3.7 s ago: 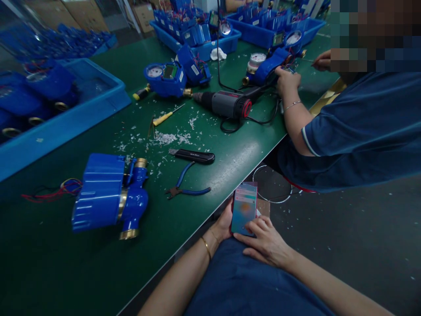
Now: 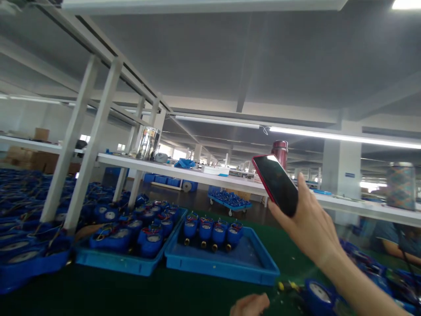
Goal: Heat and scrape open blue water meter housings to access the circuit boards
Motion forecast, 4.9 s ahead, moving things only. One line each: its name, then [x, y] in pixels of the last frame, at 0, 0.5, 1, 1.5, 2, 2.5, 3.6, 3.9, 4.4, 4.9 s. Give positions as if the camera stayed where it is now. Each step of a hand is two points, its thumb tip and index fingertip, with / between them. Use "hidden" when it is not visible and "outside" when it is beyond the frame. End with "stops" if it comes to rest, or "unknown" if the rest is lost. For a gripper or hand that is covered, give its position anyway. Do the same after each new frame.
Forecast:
smartphone in red case: [276, 184] [235, 178] [244, 175] [244, 175] [244, 175] [244, 175] hidden hidden hidden hidden
right hand: [269, 202]/[297, 175] [230, 174]/[243, 173] [245, 185]/[252, 179] outside unknown

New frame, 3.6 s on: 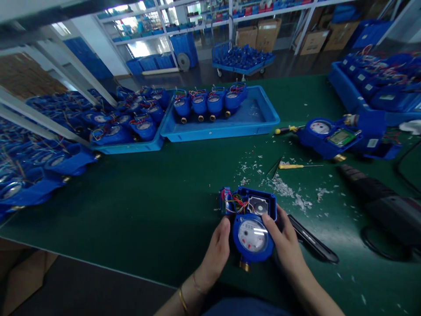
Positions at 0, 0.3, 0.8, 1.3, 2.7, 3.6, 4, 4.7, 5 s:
blue water meter with wired display module: [252, 226] [252, 225] [256, 218] [260, 214] [274, 220] [280, 218] [276, 228] [285, 220] [279, 225]
left hand: [230, 220]/[234, 216] [233, 205]/[234, 203] [233, 199]/[227, 184] [242, 204]/[231, 179] [255, 204]/[252, 196] [269, 210]/[267, 220] [268, 212]/[265, 222] [269, 212]/[273, 221] [264, 209]/[266, 217]
right hand: [265, 211]/[268, 201] [266, 211]/[268, 201] [264, 213]/[268, 200] [268, 206]/[263, 204] [277, 204]/[274, 183] [281, 204]/[282, 186] [279, 204]/[277, 186] [282, 209]/[283, 188] [278, 206]/[280, 187]

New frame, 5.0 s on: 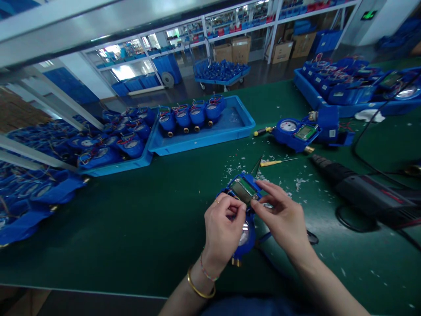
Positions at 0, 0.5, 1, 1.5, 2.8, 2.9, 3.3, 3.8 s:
blue water meter with wired display module: [243, 213] [243, 215] [241, 216] [237, 220] stops
left hand: [243, 205]/[245, 212] [247, 207]/[249, 211] [247, 212]/[240, 214] [250, 221]/[236, 181] [248, 218]/[237, 189] stops
right hand: [252, 200]/[254, 183] [253, 199]/[254, 184] [253, 200]/[250, 187] [249, 205]/[244, 185] [255, 208]/[252, 209] [258, 203]/[255, 204] [258, 212]/[253, 212] [255, 214]/[257, 221]

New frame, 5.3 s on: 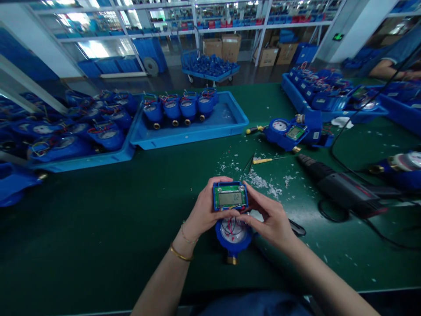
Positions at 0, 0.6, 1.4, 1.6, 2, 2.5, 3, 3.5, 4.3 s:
blue-handled cutting pliers: [262, 245] [262, 245] [262, 245] [262, 245] [262, 245] [262, 245] [263, 249] [263, 251] [272, 208]
right hand: [239, 215]/[242, 184] [246, 210]/[245, 216] [256, 210]/[255, 216] [253, 206]/[252, 216] [248, 224]/[242, 212] [234, 232]/[224, 215] [252, 242]/[245, 224] [268, 261]/[262, 239] [291, 210]/[265, 198]

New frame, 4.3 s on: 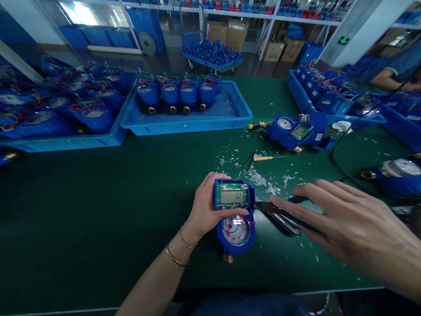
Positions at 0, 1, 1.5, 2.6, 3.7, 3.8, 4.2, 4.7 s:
blue-handled cutting pliers: [284, 211] [278, 208] [279, 210] [279, 205] [276, 208] [291, 200] [283, 206] [278, 206]
right hand: [301, 214]/[274, 199] [301, 207]/[268, 200] [297, 211]/[269, 201] [300, 209]/[267, 194] [276, 210]/[264, 197] [279, 208]/[268, 193] [292, 209]/[272, 196] [297, 208]/[267, 196]

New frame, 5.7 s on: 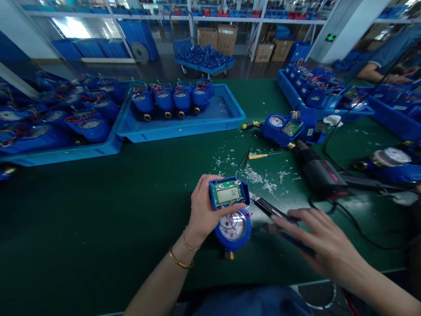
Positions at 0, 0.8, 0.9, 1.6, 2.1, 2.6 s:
blue-handled cutting pliers: [288, 233] [271, 241] [269, 240] [268, 229] [268, 225] hidden
right hand: [297, 233]/[276, 218] [277, 245]/[267, 226] [268, 245]/[263, 226] [261, 236]/[253, 224] [261, 217]/[262, 195] [233, 208]/[235, 177]

